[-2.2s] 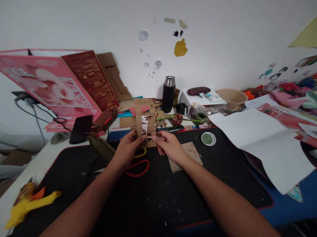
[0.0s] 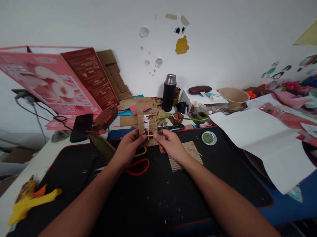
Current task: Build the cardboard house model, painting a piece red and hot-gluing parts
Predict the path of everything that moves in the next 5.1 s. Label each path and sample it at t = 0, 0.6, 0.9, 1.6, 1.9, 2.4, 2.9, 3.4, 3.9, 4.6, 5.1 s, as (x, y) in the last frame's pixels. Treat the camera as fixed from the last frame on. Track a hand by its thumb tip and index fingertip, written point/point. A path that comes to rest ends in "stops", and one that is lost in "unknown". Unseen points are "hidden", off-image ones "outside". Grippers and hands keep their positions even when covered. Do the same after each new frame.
cardboard panel with window cutouts, one side painted red: (147, 124) (147, 124) (147, 125) (147, 124) (147, 125) (147, 125) (147, 125) (144, 122) (142, 123) (164, 125) (160, 129)
small thin wooden stick: (150, 135) (150, 135) (150, 135) (147, 136) (146, 137) (146, 137) (146, 138) (145, 136) (144, 138) hidden hidden
left hand: (150, 135)/(151, 130) (151, 136)/(152, 130) (151, 136)/(151, 130) (151, 138)/(150, 130) (152, 140)/(150, 130) (152, 141)/(150, 131) (153, 142)/(150, 131) (148, 136)/(144, 129) (139, 133)/(141, 126) (144, 134)/(143, 122) (154, 149)/(155, 149)
right hand: (152, 134)/(154, 138) (152, 134)/(154, 138) (152, 133)/(155, 138) (152, 134)/(154, 138) (151, 135)/(154, 140) (152, 136)/(154, 140) (152, 136)/(153, 139) (153, 135)/(154, 139) (151, 136)/(152, 136) (159, 128)/(158, 138) (160, 127)/(160, 135)

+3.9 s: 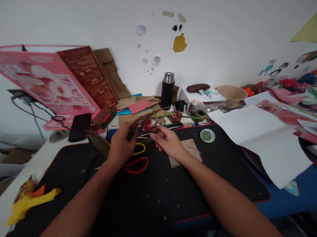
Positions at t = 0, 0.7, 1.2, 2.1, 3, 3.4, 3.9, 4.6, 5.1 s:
cardboard panel with window cutouts, one side painted red: (141, 121) (162, 123) (158, 127) (153, 124) (152, 125) (151, 125) (149, 128) stops
left hand: (137, 131)/(139, 124) (142, 133)/(141, 120) (152, 147)/(153, 147) (153, 142)/(150, 142) (154, 143)/(150, 143) (152, 139)/(150, 138) (153, 137)/(150, 136) stops
right hand: (150, 134)/(150, 134) (157, 125)/(157, 136) (158, 125)/(158, 134) (156, 127)/(160, 138) (155, 128)/(159, 139) (154, 129)/(158, 139) (151, 132)/(155, 142) stops

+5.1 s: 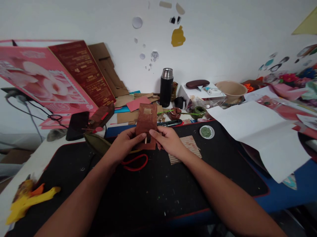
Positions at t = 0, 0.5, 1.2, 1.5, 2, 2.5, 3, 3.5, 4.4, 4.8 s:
left hand: (150, 135)/(149, 133) (151, 144)/(148, 143) (149, 139)/(150, 133) (148, 137)/(149, 133) (149, 136)/(149, 133) (150, 137)/(150, 135) (149, 135)/(149, 133) (149, 136)/(149, 133) (147, 135)/(149, 132) (150, 136)/(150, 134)

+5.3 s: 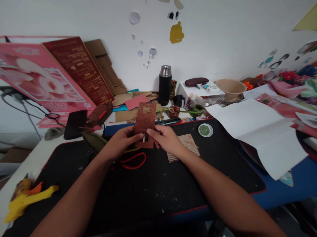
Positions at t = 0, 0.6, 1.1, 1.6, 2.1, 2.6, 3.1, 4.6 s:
left hand: (146, 135)/(148, 130) (147, 136)/(148, 132) (148, 136)/(148, 133) (146, 136)/(147, 132) (148, 143)/(150, 140) (148, 141)/(148, 141) (148, 141)/(147, 141) (145, 134)/(146, 133)

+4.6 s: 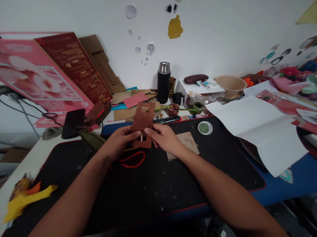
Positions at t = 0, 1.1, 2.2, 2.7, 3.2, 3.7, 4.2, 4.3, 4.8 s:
cardboard panel with window cutouts, one side painted red: (143, 124) (138, 126) (142, 133) (113, 113) (115, 113) (115, 114) (118, 116) (118, 116) (122, 116)
small thin wooden stick: hidden hidden hidden (139, 132) (140, 132) (140, 133) (143, 132) (143, 130) (144, 125)
left hand: (144, 133)/(144, 131) (135, 126)/(137, 129) unknown
right hand: (144, 129)/(150, 137) (146, 124)/(146, 130) (147, 123)/(152, 129) (144, 135)/(144, 134) (143, 134)/(144, 131) (145, 134)/(146, 133) (147, 131)/(148, 134) (148, 129)/(149, 133) (151, 122)/(153, 127)

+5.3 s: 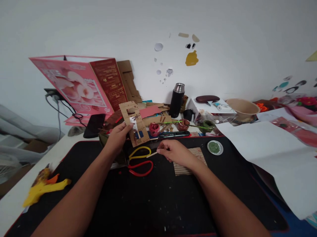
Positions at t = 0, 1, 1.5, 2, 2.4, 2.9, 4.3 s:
cardboard panel with window cutouts, one side painted red: (135, 123) (94, 164) (81, 154) (8, 90) (120, 112) (124, 120) (130, 123)
yellow hot glue gun: (42, 187) (42, 187) (95, 165) (132, 150) (161, 139) (161, 141) (162, 143)
left hand: (137, 124)/(136, 126) (72, 160)/(106, 155) (60, 146)/(94, 139) (24, 95)/(48, 97) (120, 114)/(121, 118) (124, 123)/(127, 124) (129, 127)/(133, 128)

